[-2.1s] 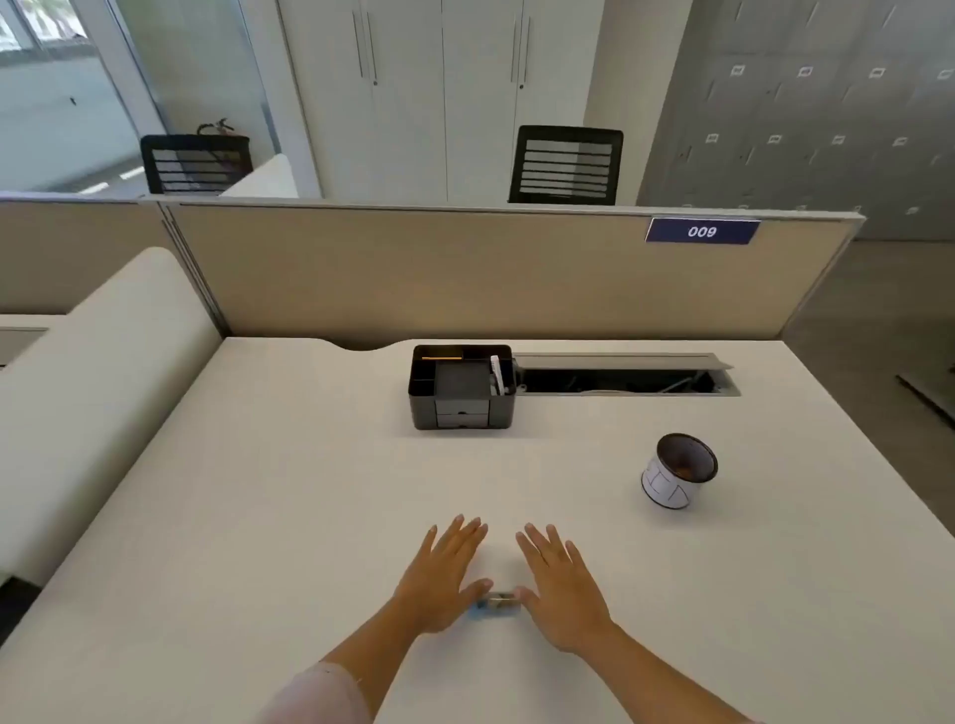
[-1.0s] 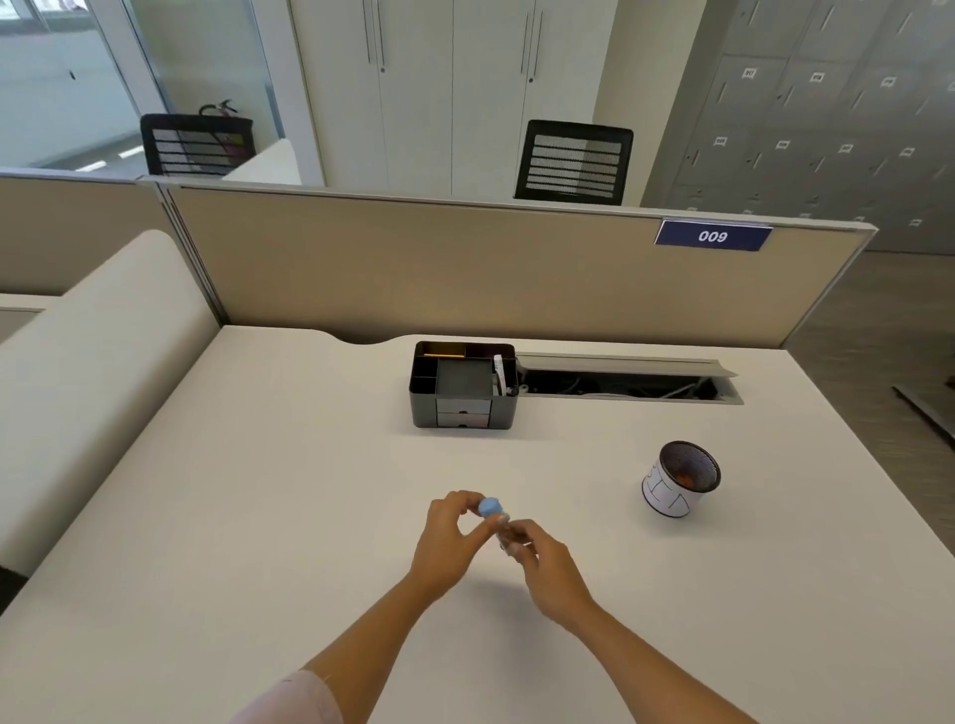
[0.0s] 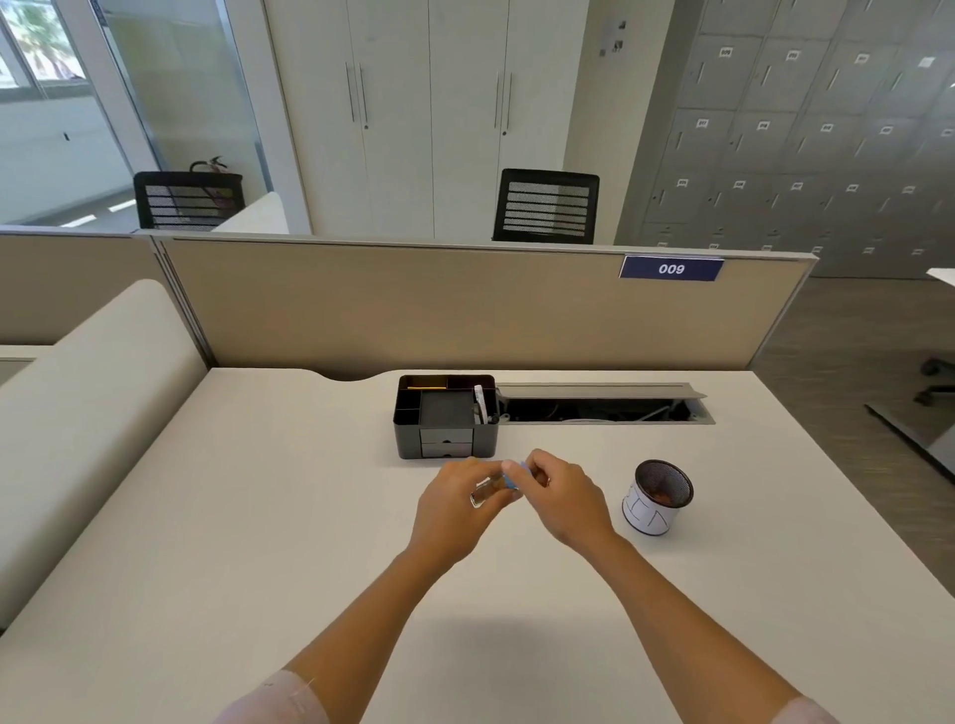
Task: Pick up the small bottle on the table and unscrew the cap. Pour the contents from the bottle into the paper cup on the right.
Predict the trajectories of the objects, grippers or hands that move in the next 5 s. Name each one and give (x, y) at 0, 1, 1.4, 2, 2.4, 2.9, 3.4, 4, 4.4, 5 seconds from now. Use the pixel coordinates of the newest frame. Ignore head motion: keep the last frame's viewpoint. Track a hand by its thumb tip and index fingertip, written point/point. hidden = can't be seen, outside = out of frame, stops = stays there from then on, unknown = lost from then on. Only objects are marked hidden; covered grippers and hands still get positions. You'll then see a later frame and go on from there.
small clear bottle: (491, 485) (504, 489) (498, 476) (458, 500) (452, 538) (465, 530) (503, 494) (589, 442) (664, 444) (683, 476)
blue bottle cap: (510, 479) (517, 486) (519, 463) (493, 526) (492, 602) stops
left hand: (516, 487)/(513, 465) (493, 460)/(501, 496) (485, 451)/(496, 500) (465, 505)/(467, 509) (461, 545)/(461, 541) (473, 539)/(473, 533) (510, 503)/(514, 494) (589, 451)/(585, 433) (629, 481)/(613, 442) (647, 524)/(647, 475)
right hand: (511, 460)/(529, 488) (523, 454)/(524, 491) (527, 433)/(539, 468) (491, 510)/(498, 522) (494, 621)/(491, 594) (489, 630)/(494, 586) (515, 511)/(501, 520) (603, 452)/(584, 448) (679, 453)/(675, 456) (681, 488)/(681, 465)

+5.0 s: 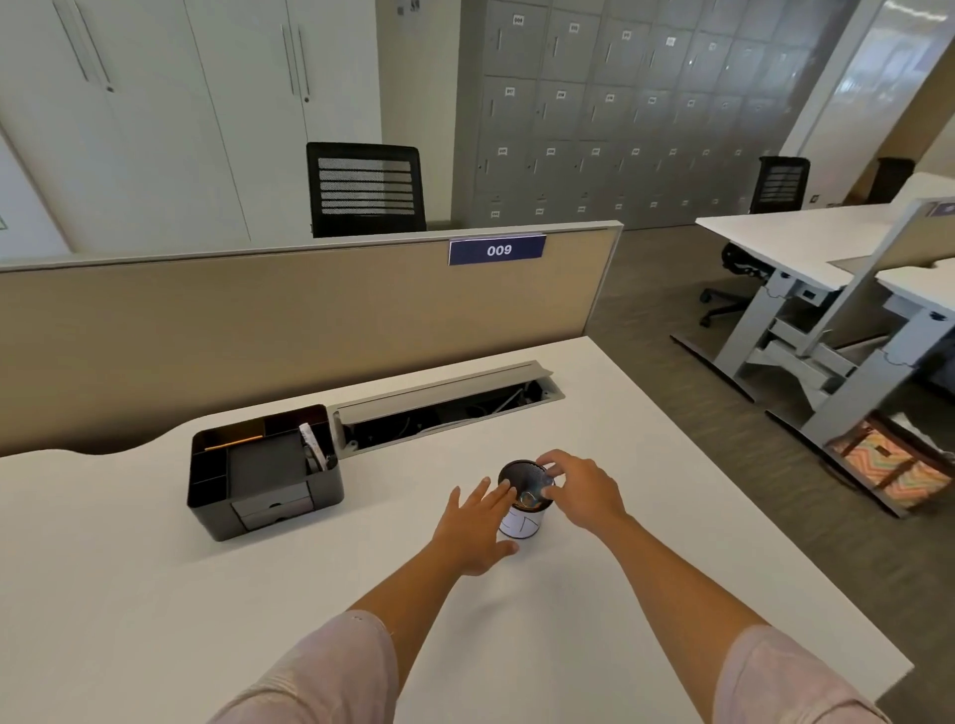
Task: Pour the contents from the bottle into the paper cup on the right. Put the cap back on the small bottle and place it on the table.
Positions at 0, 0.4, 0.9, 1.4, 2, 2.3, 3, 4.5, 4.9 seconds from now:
small clear bottle: (543, 479) (539, 487) (538, 486) (505, 496) (418, 628) (405, 657) (368, 620) (343, 611) (339, 608)
blue bottle cap: (370, 701) (370, 701) (370, 701) (370, 701) (367, 699) (367, 707) (322, 626) (309, 627) (297, 619)
left hand: (518, 540)/(511, 483) (516, 548)/(511, 488) (515, 552)/(511, 489) (458, 567)/(447, 509) (389, 720)/(386, 652) (368, 716)/(377, 681) (330, 620)/(330, 621) (308, 622)/(318, 614) (314, 634)/(307, 597)
right hand: (544, 491)/(540, 465) (538, 493)/(536, 477) (543, 489)/(542, 474) (516, 498)/(519, 482) (435, 624)/(437, 611) (426, 656)/(430, 638) (398, 615)/(391, 605) (373, 603)/(364, 588) (373, 579)/(365, 591)

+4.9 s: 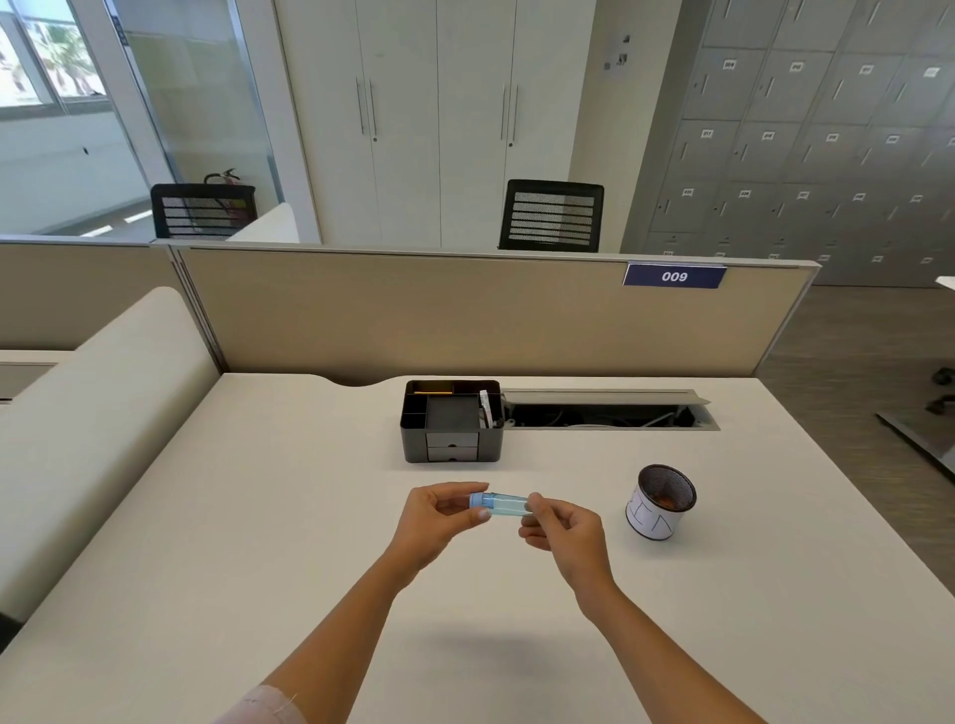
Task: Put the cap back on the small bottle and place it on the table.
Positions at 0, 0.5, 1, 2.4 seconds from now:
small clear bottle: (507, 505) (506, 502) (505, 498) (456, 421)
blue bottle cap: (479, 502) (480, 504) (479, 498) (439, 420)
left hand: (490, 514)/(488, 489) (479, 491)/(488, 507) (490, 505)/(489, 488) (435, 479)/(418, 440)
right hand: (534, 494)/(526, 502) (528, 509)/(523, 487) (526, 489)/(521, 493) (469, 421)/(465, 408)

